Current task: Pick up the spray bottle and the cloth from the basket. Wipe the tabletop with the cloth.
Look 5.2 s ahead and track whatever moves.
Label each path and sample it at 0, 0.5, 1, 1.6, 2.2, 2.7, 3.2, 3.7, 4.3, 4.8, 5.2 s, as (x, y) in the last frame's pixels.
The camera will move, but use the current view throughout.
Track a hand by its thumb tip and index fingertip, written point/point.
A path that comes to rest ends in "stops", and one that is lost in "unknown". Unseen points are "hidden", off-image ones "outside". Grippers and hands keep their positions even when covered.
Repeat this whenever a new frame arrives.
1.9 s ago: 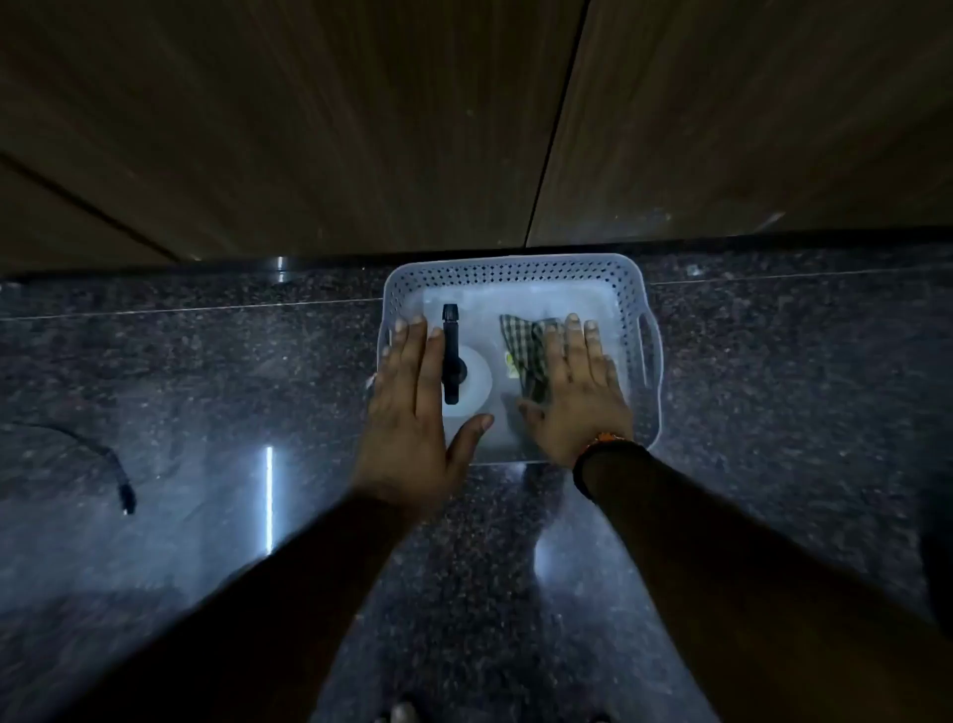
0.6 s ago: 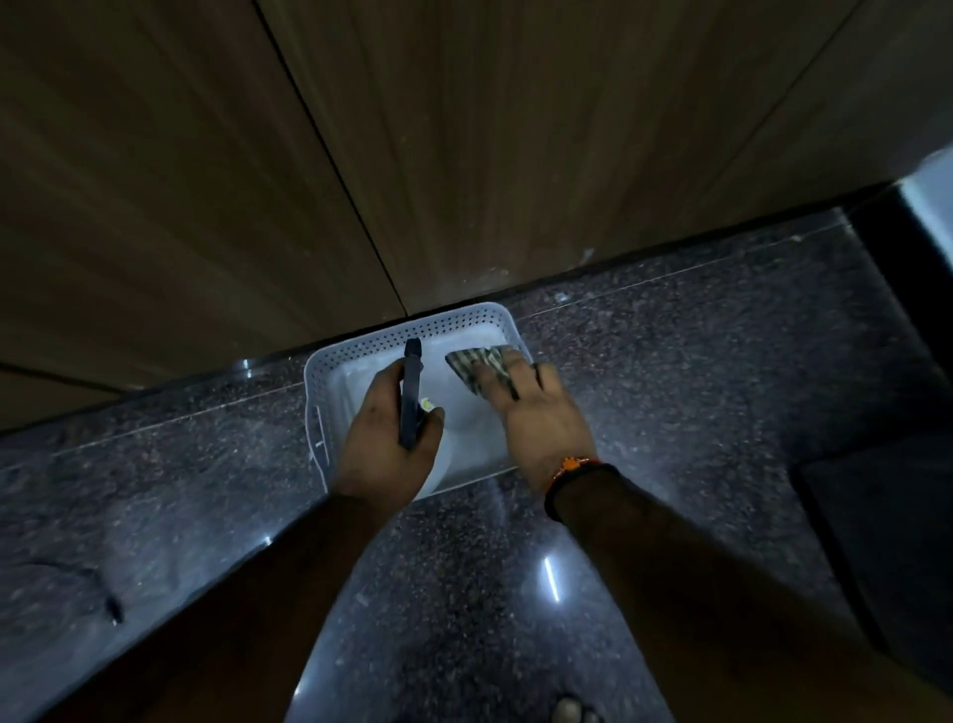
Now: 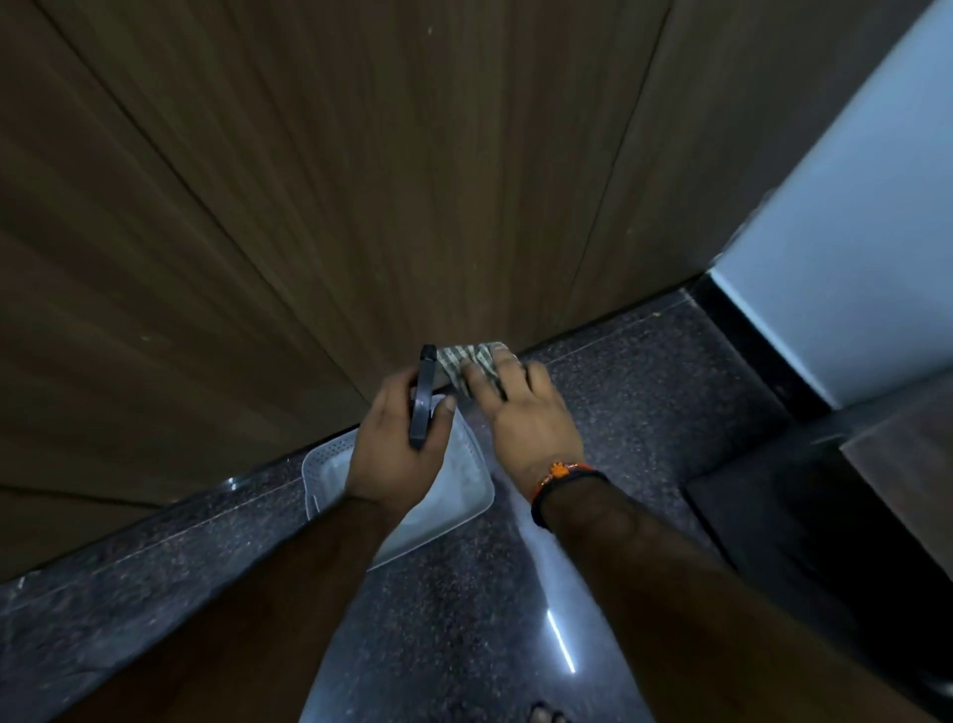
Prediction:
white spray bottle with black nozzle: (421, 422) (767, 484) outside outside outside outside outside outside outside outside outside
green checkered cloth: (475, 365) (871, 364) outside outside outside outside outside outside outside outside outside
left hand: (450, 396)/(430, 366) (846, 396)/(806, 358) outside outside outside outside outside outside outside outside outside
right hand: (501, 414)/(479, 375) (916, 448)/(867, 366) outside outside outside outside outside outside outside outside outside

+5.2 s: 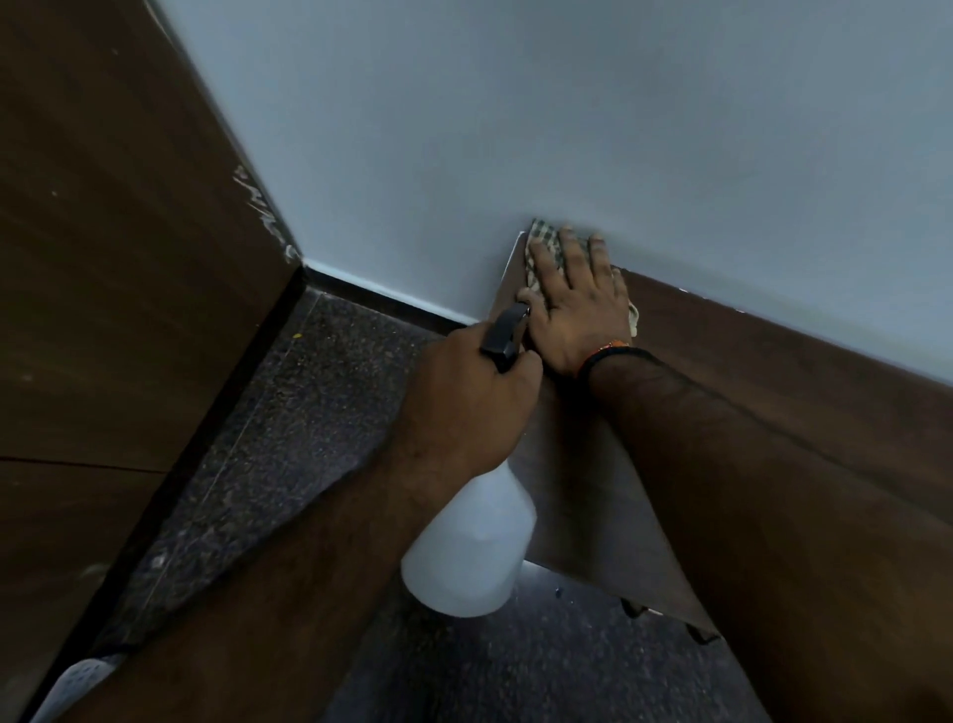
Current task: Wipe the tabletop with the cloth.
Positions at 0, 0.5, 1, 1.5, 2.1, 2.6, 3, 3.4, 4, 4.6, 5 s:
white spray bottle with black nozzle: (474, 507) (494, 549) (617, 617) (822, 692) outside outside outside outside outside outside outside
green checkered cloth: (558, 264) (500, 322) (589, 361) (827, 425) outside outside outside outside outside (934, 564) (798, 496)
left hand: (531, 347)/(515, 385) (547, 380)/(536, 423) (667, 437)/(670, 488) (896, 527)/(876, 559) outside outside outside/(950, 637) (930, 682)/(903, 715) (877, 695)/(849, 721) (768, 653)/(744, 678) (662, 619)/(638, 647)
right hand: (528, 290)/(538, 241) (478, 370)/(463, 316) (557, 411)/(556, 346) (799, 460)/(802, 408) outside outside outside outside outside (893, 577)/(921, 532) (760, 518)/(786, 470)

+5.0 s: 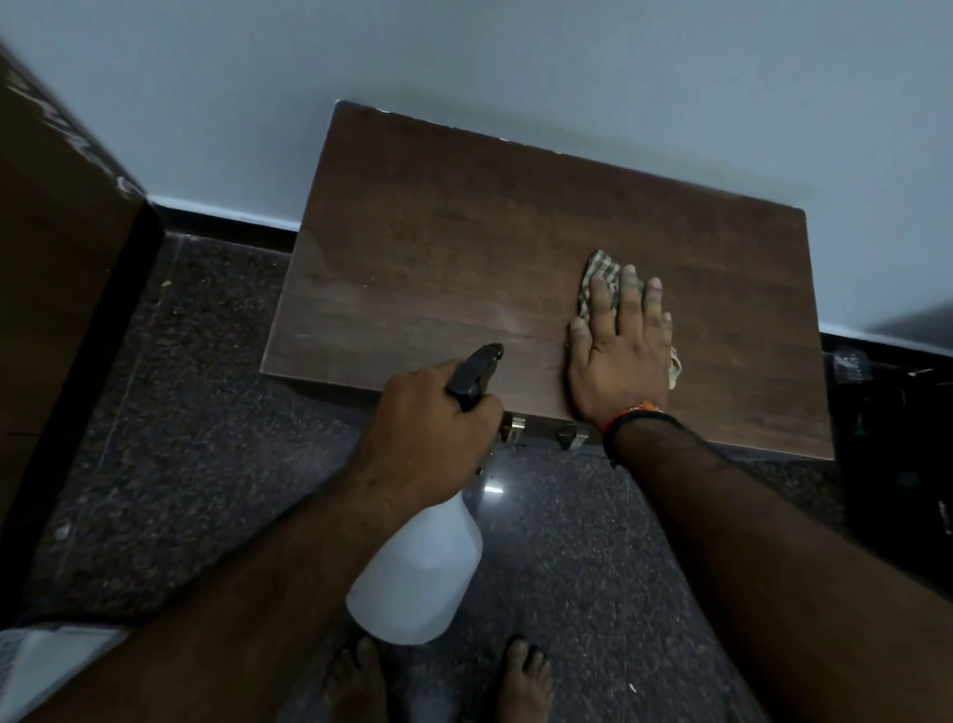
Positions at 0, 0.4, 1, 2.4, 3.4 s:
white spray bottle with black nozzle: (426, 537) (337, 529) (230, 530) (386, 578) (676, 583)
green checkered cloth: (612, 295) (492, 267) (340, 215) (414, 345) (741, 396)
left hand: (482, 392)/(467, 421) (381, 376)/(375, 406) (258, 374)/(249, 412) (404, 422)/(405, 459) (705, 454)/(708, 489)
right hand: (583, 320)/(603, 279) (465, 299)/(478, 253) (323, 250)/(321, 200) (415, 392)/(393, 348) (728, 430)/(720, 384)

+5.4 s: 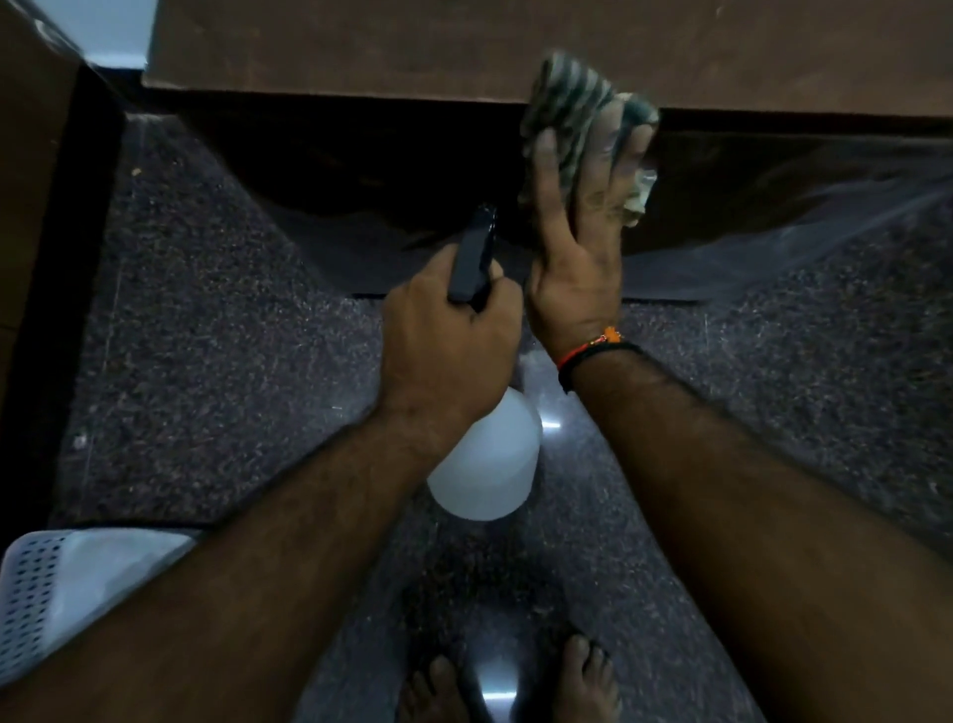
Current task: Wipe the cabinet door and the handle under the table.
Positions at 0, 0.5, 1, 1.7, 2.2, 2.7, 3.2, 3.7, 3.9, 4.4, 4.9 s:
white spray bottle with black nozzle: (487, 432) (508, 420) (516, 423) (563, 438) (578, 424) (575, 427) (506, 440) (440, 462) (432, 459) (435, 456) (439, 438)
green checkered cloth: (587, 131) (544, 224) (551, 225) (617, 249) (631, 202) (654, 209) (609, 193) (527, 174) (527, 181) (544, 196) (545, 198)
left hand: (497, 267)/(486, 300) (519, 274)/(511, 291) (525, 275)/(519, 289) (576, 286)/(562, 303) (595, 282)/(582, 289) (589, 279)/(581, 283) (509, 282)/(504, 284) (438, 309)/(438, 303) (428, 307)/(428, 301) (439, 308)/(439, 302) (442, 303)/(437, 296)
right hand: (551, 217)/(561, 136) (497, 254)/(498, 222) (545, 262)/(544, 236) (619, 280)/(646, 257) (607, 237)/(642, 215) (646, 240)/(683, 202) (619, 228)/(625, 191) (526, 233)/(523, 176) (489, 205)/(523, 171) (516, 224)/(574, 195) (523, 206)/(586, 204)

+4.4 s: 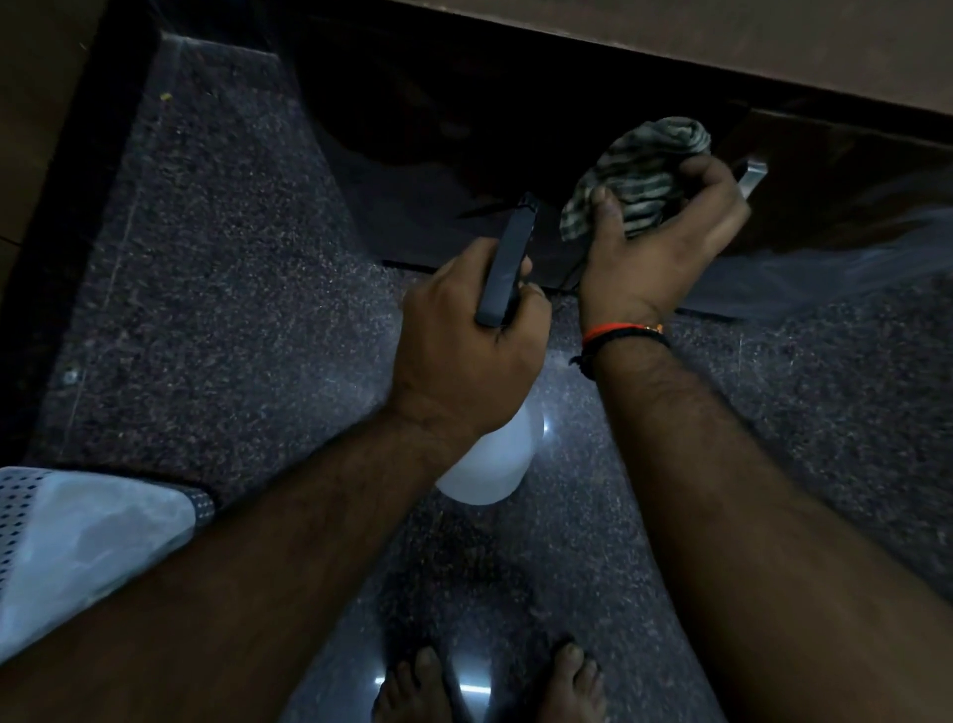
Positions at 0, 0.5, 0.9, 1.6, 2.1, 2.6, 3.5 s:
white spray bottle with black nozzle: (493, 440) (491, 422) (491, 436) (581, 451) (573, 443) (561, 437) (520, 436)
green checkered cloth: (637, 176) (632, 181) (606, 235) (745, 225) (711, 221) (715, 241) (665, 186)
left hand: (522, 278)/(517, 274) (518, 275)/(510, 268) (514, 287)/(503, 282) (617, 286)/(601, 274) (607, 290)/(591, 282) (590, 289)/(577, 284) (542, 270)/(533, 263)
right hand: (601, 204)/(670, 180) (608, 185)/(674, 193) (593, 234)/(631, 241) (777, 233)/(825, 231) (696, 229)/(742, 213) (739, 234)/(776, 217) (662, 199)/(687, 181)

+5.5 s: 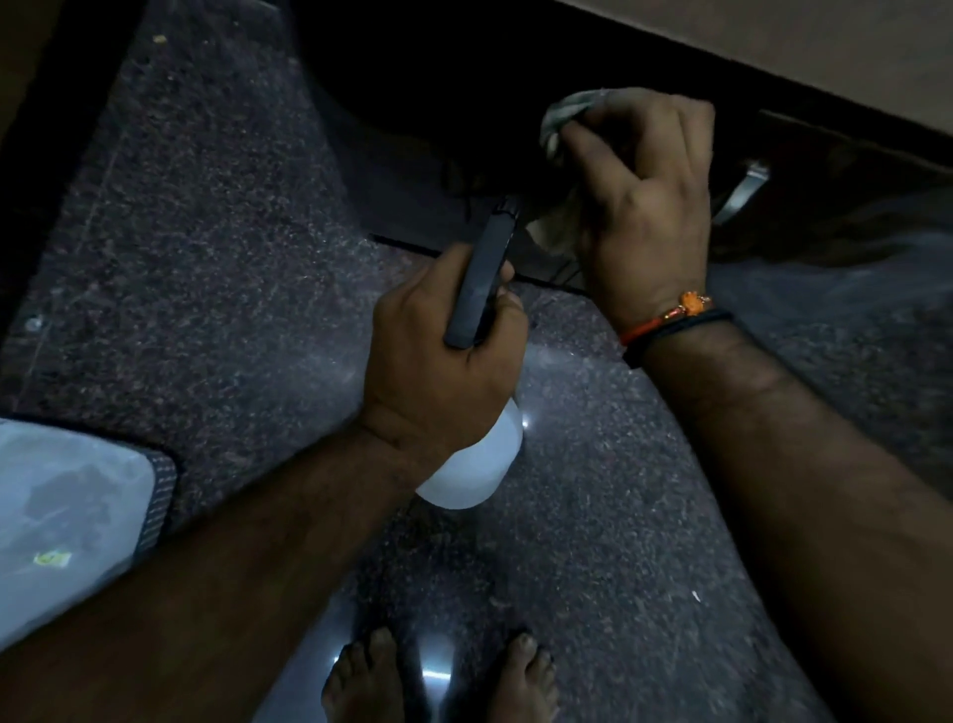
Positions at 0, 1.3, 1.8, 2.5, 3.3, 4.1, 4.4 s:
white spray bottle with black nozzle: (475, 447) (781, 481) (767, 464) (681, 457) (844, 487) (602, 401) (544, 381)
green checkered cloth: (569, 146) outside (938, 266) (787, 197) outside (719, 230) (716, 226)
left hand: (501, 287)/(499, 278) (894, 347)/(833, 345) (872, 336)/(855, 328) (767, 314)/(743, 306) outside/(933, 348) (667, 255)/(661, 251) (601, 233)/(591, 225)
right hand: (588, 150)/(583, 120) outside outside (812, 216)/(834, 185) outside (745, 235)/(783, 220) (741, 232)/(779, 211)

